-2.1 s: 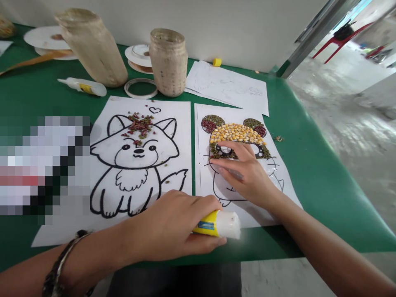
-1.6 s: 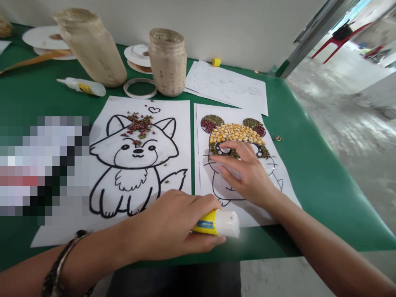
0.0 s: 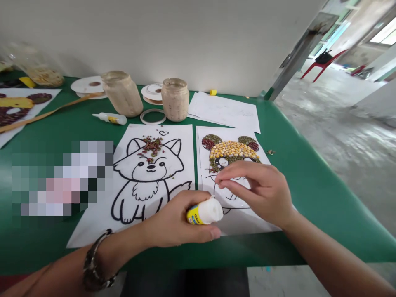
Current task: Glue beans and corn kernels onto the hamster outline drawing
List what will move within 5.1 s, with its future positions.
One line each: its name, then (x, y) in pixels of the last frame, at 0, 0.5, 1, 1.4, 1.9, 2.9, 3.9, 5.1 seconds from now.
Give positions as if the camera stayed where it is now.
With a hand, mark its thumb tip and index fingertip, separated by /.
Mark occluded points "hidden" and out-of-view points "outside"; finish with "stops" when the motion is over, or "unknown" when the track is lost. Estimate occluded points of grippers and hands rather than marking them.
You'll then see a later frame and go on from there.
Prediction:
yellow glue stick: (201, 214) (202, 208) (198, 201) (198, 202) (198, 201) (199, 198) (197, 193) (187, 183)
left hand: (223, 233)/(209, 221) (221, 221)/(213, 216) (215, 210)/(204, 213) (214, 209)/(204, 214) (214, 208)/(204, 212) (208, 200)/(201, 206) (208, 194)/(199, 201) (201, 181)/(196, 190)
right hand: (222, 181)/(217, 182) (223, 193)/(213, 196) (219, 200)/(209, 195) (217, 198)/(209, 196) (218, 198)/(212, 198) (216, 192)/(212, 193) (216, 192)/(213, 191) (214, 173)/(211, 179)

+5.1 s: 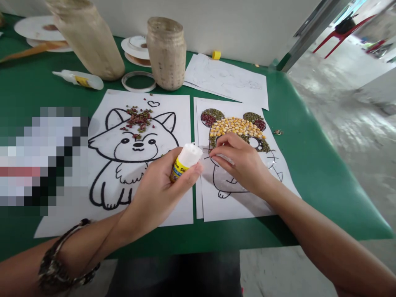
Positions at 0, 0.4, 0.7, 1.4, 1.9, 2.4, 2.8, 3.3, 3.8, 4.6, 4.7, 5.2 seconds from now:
yellow glue stick: (183, 164) (185, 165) (187, 166) (187, 169) (209, 222) (201, 201) (202, 196) (201, 193) (197, 189) (197, 187) (196, 186) (181, 167)
left hand: (201, 162)/(194, 173) (201, 163)/(194, 174) (204, 166)/(195, 175) (204, 169)/(196, 179) (228, 248)/(220, 222) (221, 213)/(212, 208) (226, 217)/(211, 196) (222, 208)/(217, 194) (220, 200)/(219, 187) (218, 196)/(212, 189) (218, 194)/(212, 187) (197, 158)/(198, 163)
right hand: (215, 154)/(211, 160) (214, 154)/(212, 158) (214, 153)/(212, 158) (214, 152)/(212, 155) (178, 157)/(184, 163) (174, 153)/(174, 156) (228, 181)/(223, 189) (233, 184)/(214, 186) (222, 189)/(208, 182) (224, 189)/(220, 187) (226, 186)/(219, 187) (223, 181)/(219, 155)

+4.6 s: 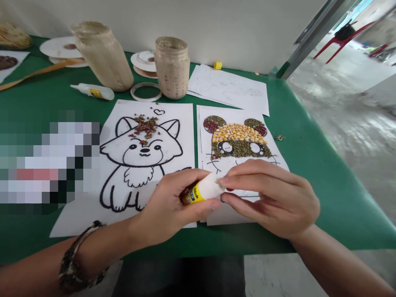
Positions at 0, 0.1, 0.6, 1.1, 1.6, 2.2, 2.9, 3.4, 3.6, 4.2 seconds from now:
yellow glue stick: (200, 191) (199, 190) (185, 172) (186, 169) (187, 168) (187, 169) (196, 175) (221, 221) (223, 198) (219, 188)
left hand: (220, 199)/(215, 192) (220, 198)/(214, 191) (200, 163)/(201, 168) (202, 166)/(201, 171) (202, 166)/(203, 169) (202, 165)/(202, 171) (208, 170)/(212, 172) (218, 289)/outside (232, 240)/(235, 261) (247, 232)/(221, 232)
right hand: (225, 192)/(221, 190) (227, 190)/(221, 190) (225, 186)/(221, 160) (216, 199)/(215, 162) (216, 201)/(214, 165) (214, 201)/(213, 165) (234, 169)/(240, 177) (237, 227)/(200, 196) (235, 221)/(217, 187) (220, 200)/(217, 172)

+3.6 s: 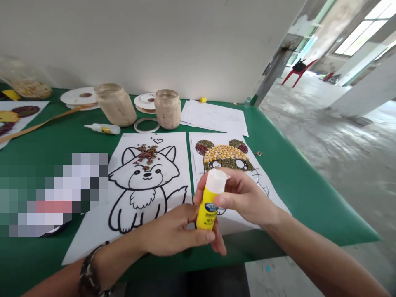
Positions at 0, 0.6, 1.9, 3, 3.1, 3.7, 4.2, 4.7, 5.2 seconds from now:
yellow glue stick: (210, 203) (207, 196) (218, 202) (218, 198) (218, 199) (224, 198) (218, 191) (230, 202) (227, 200)
left hand: (220, 235)/(225, 255) (226, 224)/(213, 232) (230, 241)/(209, 247) (227, 235)/(209, 242) (227, 235)/(210, 241) (223, 231)/(210, 237) (225, 231)/(208, 241) (228, 240)/(211, 246) (228, 242)/(206, 246)
right hand: (213, 210)/(203, 193) (205, 201)/(203, 185) (210, 200)/(221, 185) (233, 204)/(202, 186) (223, 212)/(215, 190) (222, 206)/(209, 179) (237, 200)/(210, 181) (243, 200)/(211, 178) (252, 175)/(224, 168)

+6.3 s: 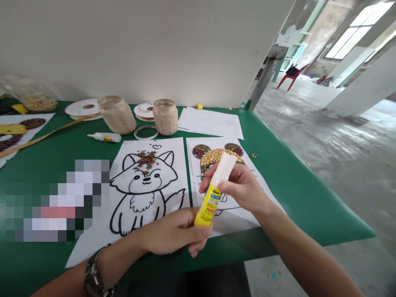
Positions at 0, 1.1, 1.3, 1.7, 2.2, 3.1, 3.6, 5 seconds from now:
yellow glue stick: (214, 191) (213, 187) (213, 180) (214, 182) (216, 182) (219, 183) (218, 185) (215, 170)
left hand: (219, 230)/(203, 240) (210, 218)/(201, 225) (203, 203)/(195, 209) (210, 216)/(201, 223) (206, 213)/(200, 219) (209, 217)/(203, 224) (210, 222)/(205, 228) (200, 186)/(196, 191)
right hand: (215, 188)/(207, 179) (207, 187)/(215, 177) (211, 178)/(214, 168) (234, 157)/(224, 158) (234, 169)/(233, 148) (232, 173)/(225, 157) (231, 175)/(226, 143) (219, 166)/(232, 130)

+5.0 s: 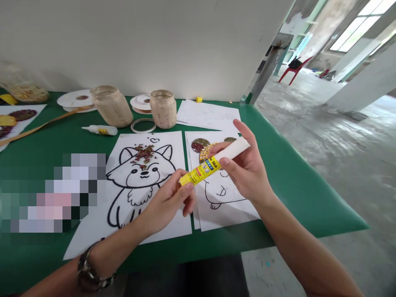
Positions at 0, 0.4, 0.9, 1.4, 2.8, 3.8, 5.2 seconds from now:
yellow glue stick: (214, 163) (214, 165) (212, 164) (215, 163) (209, 158) (199, 173) (213, 292)
left hand: (198, 180)/(194, 185) (203, 187)/(188, 176) (199, 181)/(193, 188) (199, 185)/(194, 187) (187, 167)/(194, 182) (183, 196)/(180, 195) unknown
right hand: (219, 159)/(233, 121) (220, 156)/(236, 126) (215, 158)/(232, 137) (216, 158)/(235, 133) (209, 159)/(226, 121) (202, 172)/(222, 133) (147, 282)/(154, 226)

